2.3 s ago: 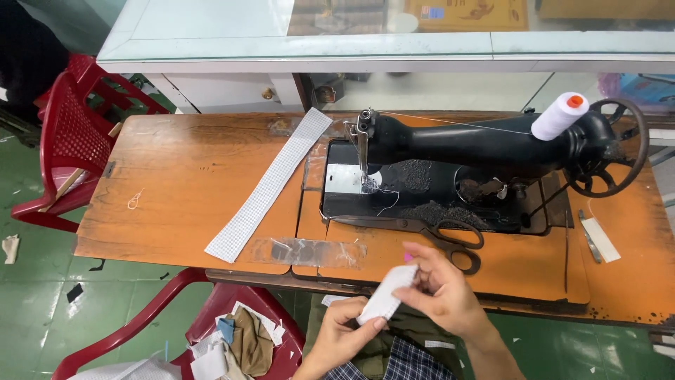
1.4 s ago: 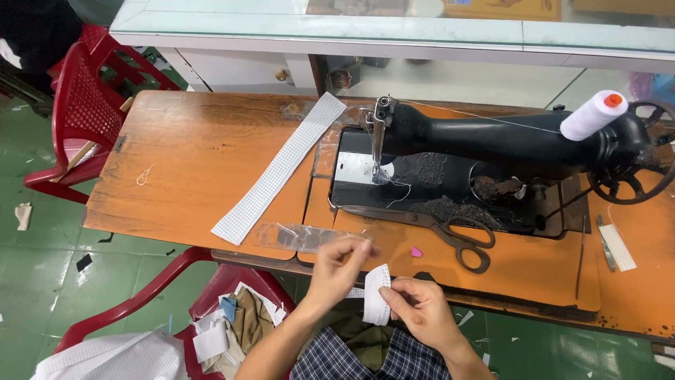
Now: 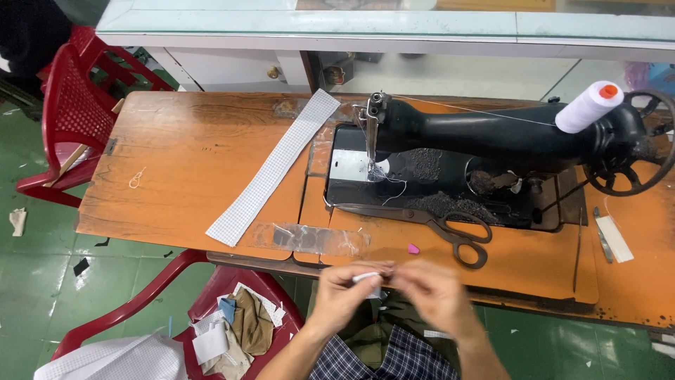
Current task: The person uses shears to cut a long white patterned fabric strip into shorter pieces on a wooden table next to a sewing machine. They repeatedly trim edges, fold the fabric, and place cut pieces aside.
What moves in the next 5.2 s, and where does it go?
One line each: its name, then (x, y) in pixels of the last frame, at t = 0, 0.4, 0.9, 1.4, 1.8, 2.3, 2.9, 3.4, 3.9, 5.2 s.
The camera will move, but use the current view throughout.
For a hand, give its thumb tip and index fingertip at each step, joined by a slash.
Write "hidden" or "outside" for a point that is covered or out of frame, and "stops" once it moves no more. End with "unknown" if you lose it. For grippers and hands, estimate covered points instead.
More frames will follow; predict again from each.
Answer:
narrow white checked fabric strip with rounded ends: (367, 279) (357, 284) (377, 280) (378, 279) (375, 282) (350, 286) (391, 328) (384, 289) (480, 331) (444, 318)
small pink tailor's chalk: (413, 249) (411, 247) (389, 281) (390, 268) (379, 276) (395, 260) (409, 245) stops
left hand: (379, 280)/(383, 273) (371, 280)/(372, 273) (378, 276)/(381, 270) (377, 277)/(382, 269) (378, 276)/(383, 269) (352, 265)/(363, 267) (389, 306)/(405, 282) (295, 219)/(301, 216) (467, 320)/(477, 319) (450, 317)/(453, 305)
right hand: (399, 279)/(392, 274) (410, 252)/(417, 246) (394, 288)/(390, 278) (388, 280)/(388, 270) (388, 282)/(387, 273) (385, 263)/(389, 244) (391, 311)/(391, 320) (508, 353)/(502, 351) (485, 293)/(485, 291) (439, 312)/(434, 305)

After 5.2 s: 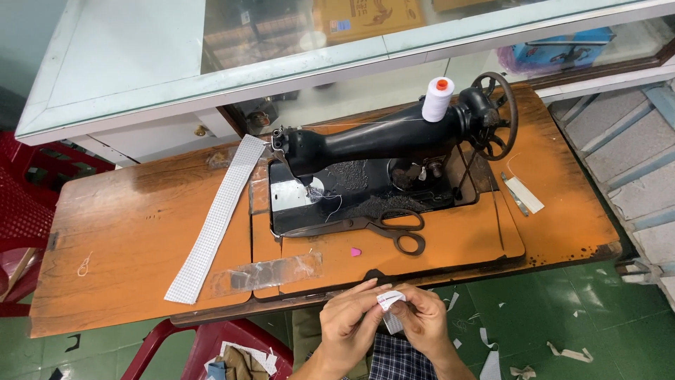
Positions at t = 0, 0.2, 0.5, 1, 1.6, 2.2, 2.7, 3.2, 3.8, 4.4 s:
narrow white checked fabric strip with rounded ends: (390, 308) (385, 308) (386, 309) (387, 309) (385, 308) (322, 265) (320, 270) (289, 273) (270, 277) (266, 280)
large dark metal shears: (361, 223) (361, 223) (361, 223) (361, 223) (361, 223) (361, 223) (361, 223) (365, 222) (397, 241) (416, 271)
left hand: (388, 304)/(388, 293) (381, 301)/(381, 292) (382, 300)/(384, 292) (383, 300)/(385, 291) (379, 300)/(382, 291) (257, 252)/(261, 248) (279, 280)/(262, 262) (320, 298)/(323, 295) (302, 294)/(309, 296) (302, 306)/(305, 298)
right hand: (389, 304)/(385, 300) (394, 314)/(404, 287) (386, 311)/(393, 300) (393, 317)/(390, 304) (389, 309)/(385, 304) (372, 291)/(379, 263) (364, 282)/(377, 263) (416, 248)/(393, 229) (434, 273)/(410, 234) (455, 302)/(430, 254)

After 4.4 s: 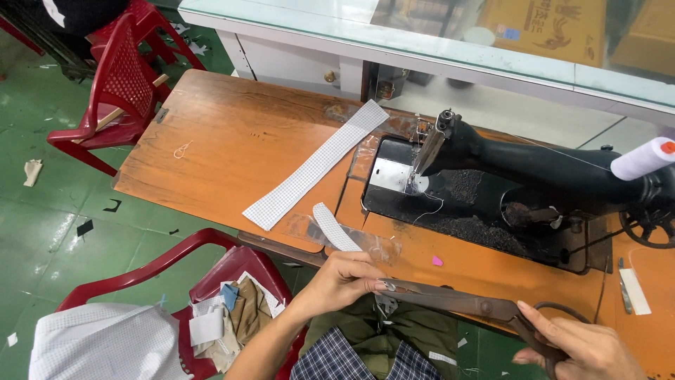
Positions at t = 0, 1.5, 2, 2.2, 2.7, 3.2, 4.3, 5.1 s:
narrow white checked fabric strip with rounded ends: (346, 244) (242, 169) stops
wide white checked fabric strip with flared ends: (315, 167) (315, 167) (361, 205) (360, 213) (317, 185) stops
large dark metal shears: (494, 308) (501, 286) (484, 300) (477, 305) (461, 317) (433, 320) (432, 319) (419, 297)
left hand: (386, 287)/(391, 281) (296, 199)/(282, 169) (365, 244)/(366, 201) (365, 239)/(362, 204) (379, 285)/(365, 236) (373, 275)/(370, 254) (367, 276)/(370, 256) (366, 276)/(369, 255)
right hand: (519, 358)/(521, 301) (528, 331)/(527, 303) unknown

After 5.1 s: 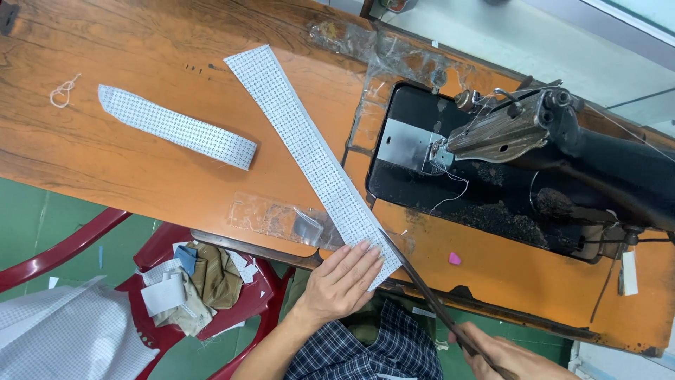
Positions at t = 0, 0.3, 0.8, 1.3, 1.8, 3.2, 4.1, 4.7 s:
wide white checked fabric strip with flared ends: (314, 163) (317, 163) (319, 164) (353, 221) (379, 244) (379, 248) (378, 251) (402, 298)
large dark metal shears: (438, 306) (422, 291) (417, 287) (424, 303) (434, 324) (433, 309) (424, 303) (435, 332)
left hand: (378, 286)/(381, 260) (378, 291)/(382, 261) (377, 293)/(382, 261) (392, 313)/(408, 304) (397, 290)/(403, 281) (391, 297)/(402, 283) (390, 303)/(402, 286) (394, 292)/(402, 281)
right hand: (456, 358)/(442, 338) (435, 332)/(427, 299) (435, 324)/(424, 331) (441, 344)/(423, 339) (449, 364)/(440, 366) (450, 355)/(433, 335) (434, 346)/(421, 335) outside/(444, 353)

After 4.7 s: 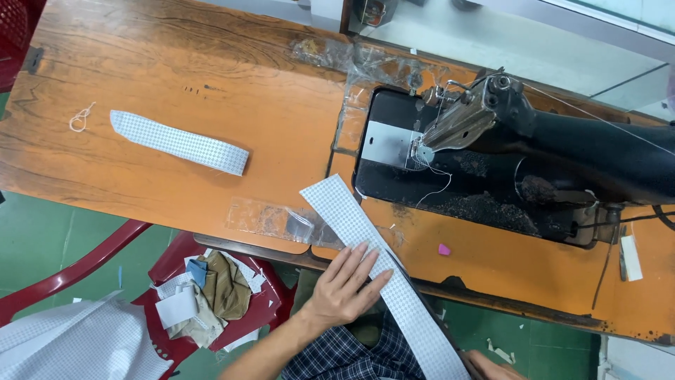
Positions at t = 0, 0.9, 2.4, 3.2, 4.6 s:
wide white checked fabric strip with flared ends: (390, 283) (387, 279) (391, 293) (386, 293) (518, 350)
large dark metal shears: (441, 329) (430, 313) (426, 316) (407, 295) (499, 347)
left hand: (387, 281)/(391, 269) (390, 286)/(391, 273) (379, 288)/(382, 273) (373, 285)/(377, 271) outside
right hand: outside/(452, 351) (446, 362)/(442, 346) (448, 364)/(442, 355) (425, 335)/(413, 324) (470, 370)/(453, 352)

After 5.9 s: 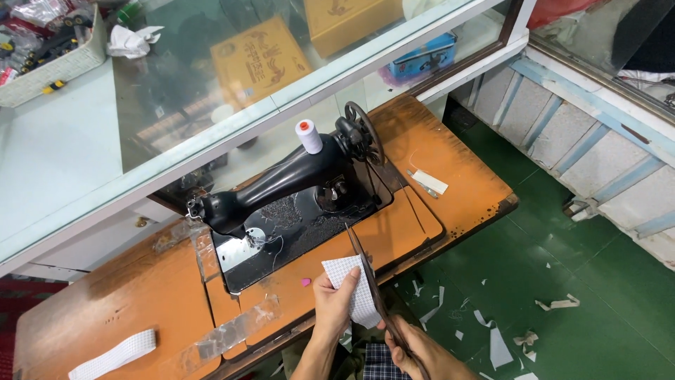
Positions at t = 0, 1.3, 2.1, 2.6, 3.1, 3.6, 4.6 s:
wide white checked fabric strip with flared ends: (356, 290) (366, 276) (408, 329) (423, 303) (428, 300) (428, 303) (424, 307)
large dark metal shears: (377, 296) (418, 163) (429, 165) stops
left hand: (357, 271)/(359, 275) (354, 247)/(358, 261) (389, 272)/(410, 265) (419, 284)/(422, 278) (417, 282)/(419, 273) (415, 283)/(416, 275) (408, 287)/(409, 281)
right hand: (388, 342)/(377, 333) (441, 199)/(436, 183) (447, 299)/(440, 291) (439, 283)/(434, 281) (440, 283)/(436, 281) (438, 285)/(434, 281) (435, 289)/(431, 285)

